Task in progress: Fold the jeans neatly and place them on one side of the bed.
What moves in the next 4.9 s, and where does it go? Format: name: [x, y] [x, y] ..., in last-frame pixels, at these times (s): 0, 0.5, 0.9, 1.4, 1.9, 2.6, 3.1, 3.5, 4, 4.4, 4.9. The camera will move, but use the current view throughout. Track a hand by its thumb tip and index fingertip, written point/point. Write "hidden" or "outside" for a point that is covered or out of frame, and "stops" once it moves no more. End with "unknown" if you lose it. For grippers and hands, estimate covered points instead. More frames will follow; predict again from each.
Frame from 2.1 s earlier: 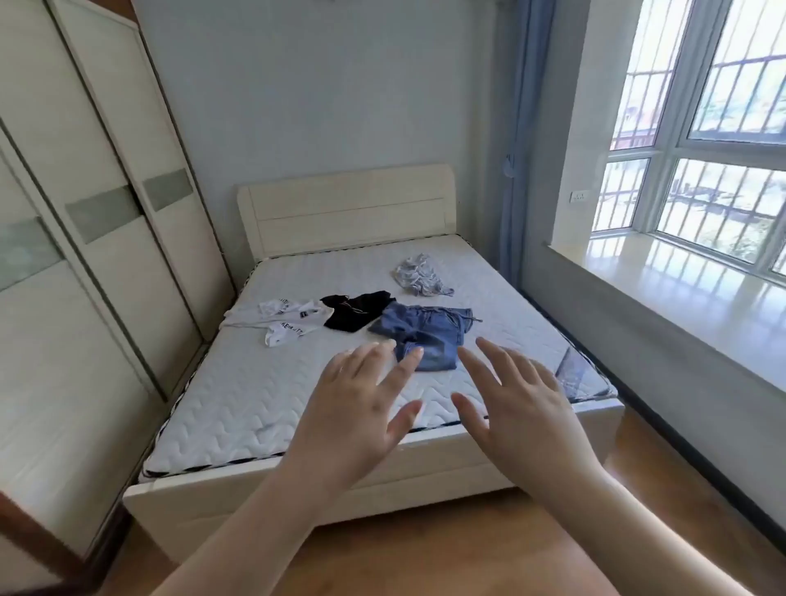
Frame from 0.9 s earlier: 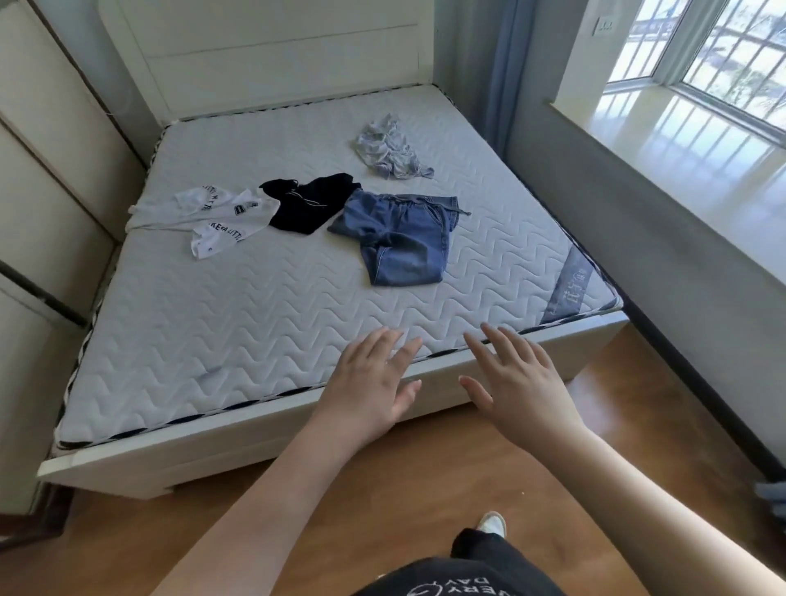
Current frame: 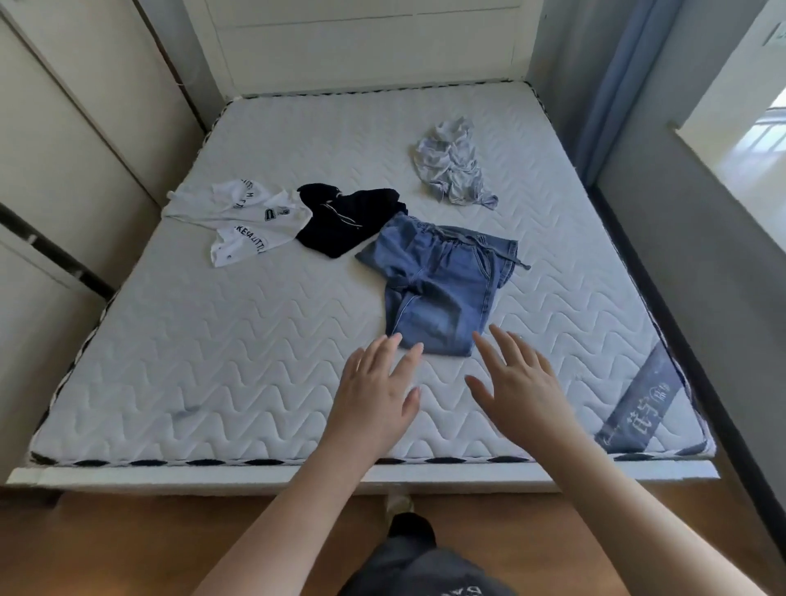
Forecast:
blue jeans: [437, 278] [437, 278] [437, 278] [437, 278] [438, 277] [457, 296] [472, 321] [473, 323] [471, 322] [472, 319] [473, 329]
left hand: [413, 387]/[411, 351] [415, 300]/[418, 282] [435, 302]/[436, 289] [437, 329]/[438, 310] [409, 326]/[395, 317] [468, 372]/[465, 380] [459, 369]/[455, 375] [459, 307]/[460, 300] [451, 286]/[454, 277] [455, 272]/[457, 267] [443, 271]/[427, 262]
right hand: [469, 376]/[478, 332] [467, 304]/[477, 271] [475, 294]/[482, 270] [467, 325]/[471, 308] [466, 322]/[480, 323] [500, 368]/[497, 367] [514, 372]/[524, 367] [503, 325]/[513, 310] [493, 300]/[498, 306] [478, 303]/[474, 309] [501, 302]/[511, 292]

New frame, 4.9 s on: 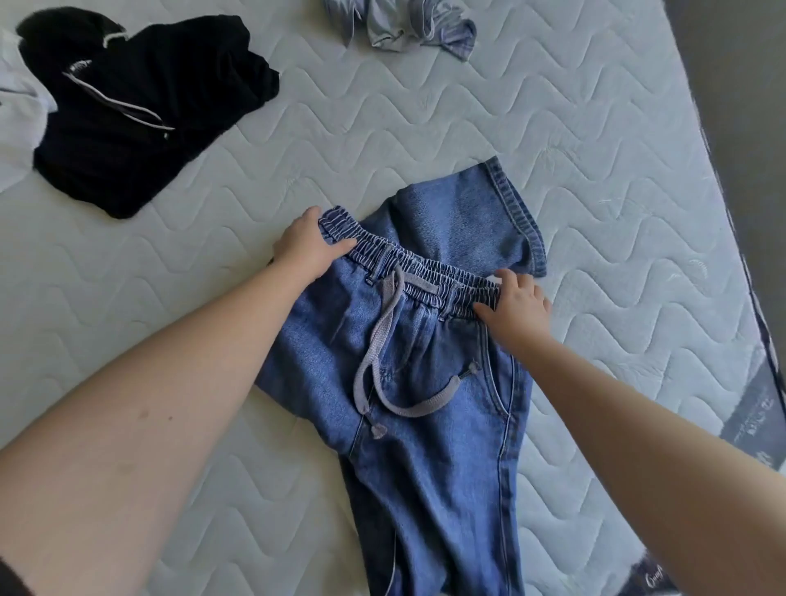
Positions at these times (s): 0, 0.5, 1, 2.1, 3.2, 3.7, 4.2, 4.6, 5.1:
blue jeans: [418, 381] [418, 431] outside hidden hidden hidden hidden hidden hidden
left hand: [353, 241]/[321, 216] [353, 322]/[334, 306] [194, 417]/[170, 353] unknown
right hand: [475, 302]/[497, 273] [506, 347]/[507, 305] [662, 405]/[628, 369] unknown

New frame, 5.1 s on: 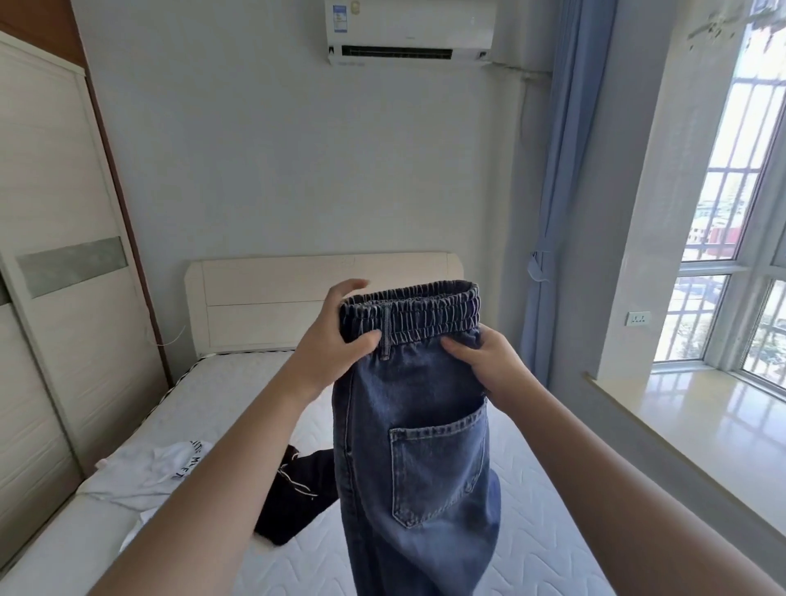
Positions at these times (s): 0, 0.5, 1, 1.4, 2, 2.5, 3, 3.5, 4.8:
blue jeans: [415, 442] [403, 464] [399, 523] [440, 549] [561, 499] [607, 559] outside outside outside
left hand: [383, 333]/[373, 285] [399, 375]/[392, 308] [377, 404]/[386, 381] [402, 432]/[406, 410] [423, 407]/[425, 392] [465, 559]/[440, 542] outside outside outside
right hand: [438, 341]/[439, 336] [407, 356]/[413, 341] [411, 395]/[411, 381] [491, 523]/[495, 559] [643, 428]/[619, 445] [649, 449]/[639, 472] [519, 571]/[512, 583] outside outside

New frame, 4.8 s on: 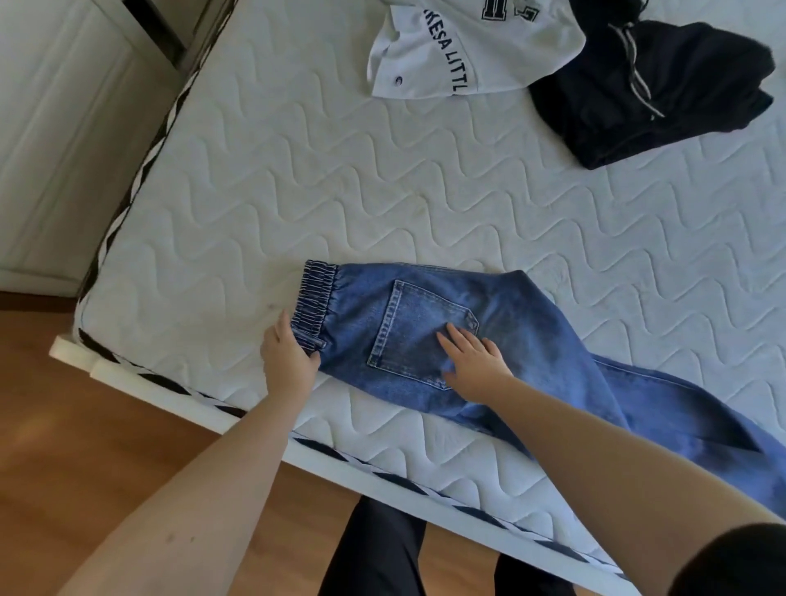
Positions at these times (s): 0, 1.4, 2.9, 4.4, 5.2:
blue jeans: [522, 356] [487, 378] [524, 375] [576, 403] [598, 428]
left hand: [318, 358]/[291, 318] [623, 474]/[657, 452] [507, 409]/[514, 367] outside outside
right hand: [440, 367]/[440, 329] [754, 515]/outside [614, 447]/[605, 415] outside outside

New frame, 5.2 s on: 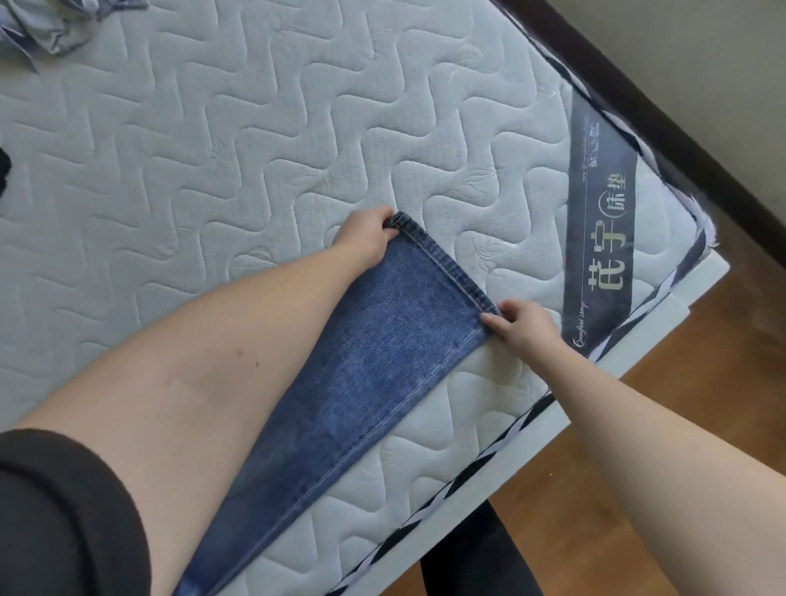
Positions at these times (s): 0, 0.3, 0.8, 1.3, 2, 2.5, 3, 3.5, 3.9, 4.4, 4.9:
blue jeans: [338, 393] [341, 387] [377, 372] [298, 413] [290, 423] [290, 423] [287, 431] [278, 436] [245, 460] [180, 558] [187, 586]
left hand: [394, 230]/[390, 230] [400, 225]/[391, 228] [400, 227]/[394, 224] [322, 323]/[322, 295] [157, 573]/[141, 539] [96, 569]/[61, 544] [43, 539]/[49, 537] [60, 587]/[39, 568] outside outside outside
right hand: [482, 314]/[489, 323] [489, 304]/[487, 309] [487, 304]/[489, 308] [503, 314]/[527, 321] [274, 444]/[282, 424] [185, 452]/[184, 416] [166, 425]/[176, 413] [123, 551]/[154, 532] outside outside outside

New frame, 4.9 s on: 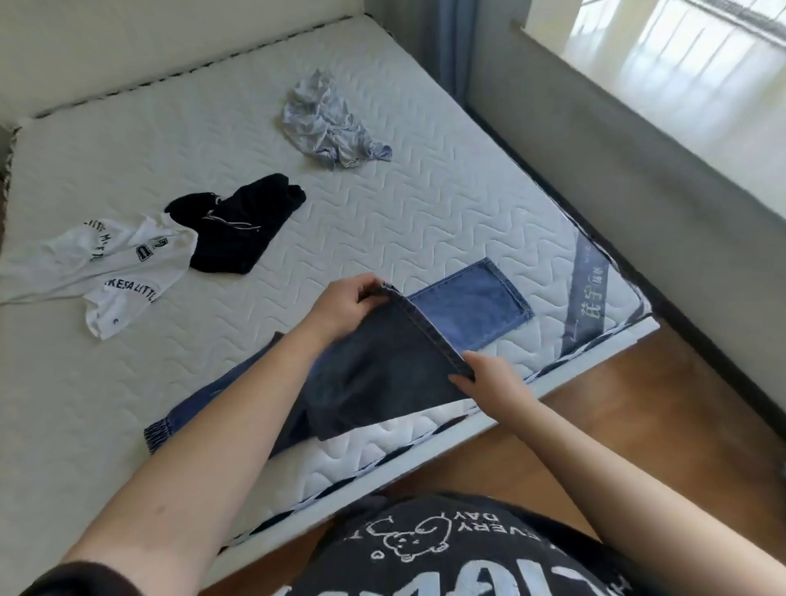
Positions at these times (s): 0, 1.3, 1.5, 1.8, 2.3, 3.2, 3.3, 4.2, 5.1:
blue jeans: [362, 369] [433, 318] [440, 320] [449, 324] [455, 329] [470, 321] [468, 321] [397, 345] [370, 359]
left hand: [385, 299]/[388, 298] [501, 228]/[497, 231] [497, 234]/[492, 237] [489, 247]/[487, 249] [485, 270]/[476, 263] [513, 267]/[504, 257] [502, 272]/[495, 261] [363, 341]/[349, 331] [335, 329]/[327, 333]
right hand: [453, 374]/[460, 375] [555, 294]/[562, 296] [550, 290]/[559, 290] [536, 299]/[544, 300] [518, 308]/[529, 307] [553, 297]/[565, 293] [550, 295]/[559, 285] [410, 340]/[403, 322] [358, 324]/[367, 326]

